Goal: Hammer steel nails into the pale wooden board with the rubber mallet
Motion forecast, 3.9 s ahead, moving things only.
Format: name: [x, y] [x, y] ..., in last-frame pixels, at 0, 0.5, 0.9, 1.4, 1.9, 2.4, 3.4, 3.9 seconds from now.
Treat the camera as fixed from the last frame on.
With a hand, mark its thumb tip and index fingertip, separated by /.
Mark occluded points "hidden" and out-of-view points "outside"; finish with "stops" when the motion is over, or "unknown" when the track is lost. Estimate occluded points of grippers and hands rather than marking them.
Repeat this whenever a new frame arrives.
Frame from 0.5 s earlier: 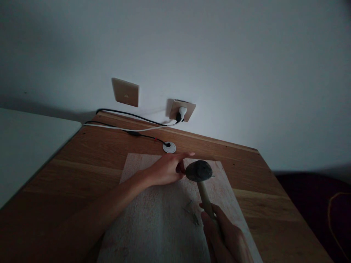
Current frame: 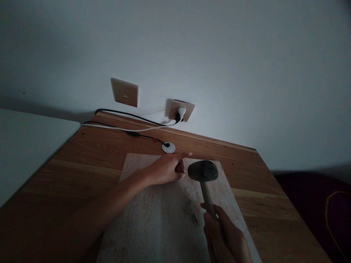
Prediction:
rubber mallet with wooden handle: [207, 191] [219, 194] [230, 196] [230, 197] [230, 197] [230, 197] [229, 196] hidden
steel nail: hidden hidden hidden [169, 163] [177, 171] [178, 171] [176, 173] [175, 173]
left hand: [180, 175]/[194, 156] [197, 215]/[199, 218] [197, 221]/[192, 221] [170, 165]/[172, 170] [172, 169]/[175, 175] [173, 169]/[175, 176] [175, 172]/[177, 177] [172, 173]/[181, 164]

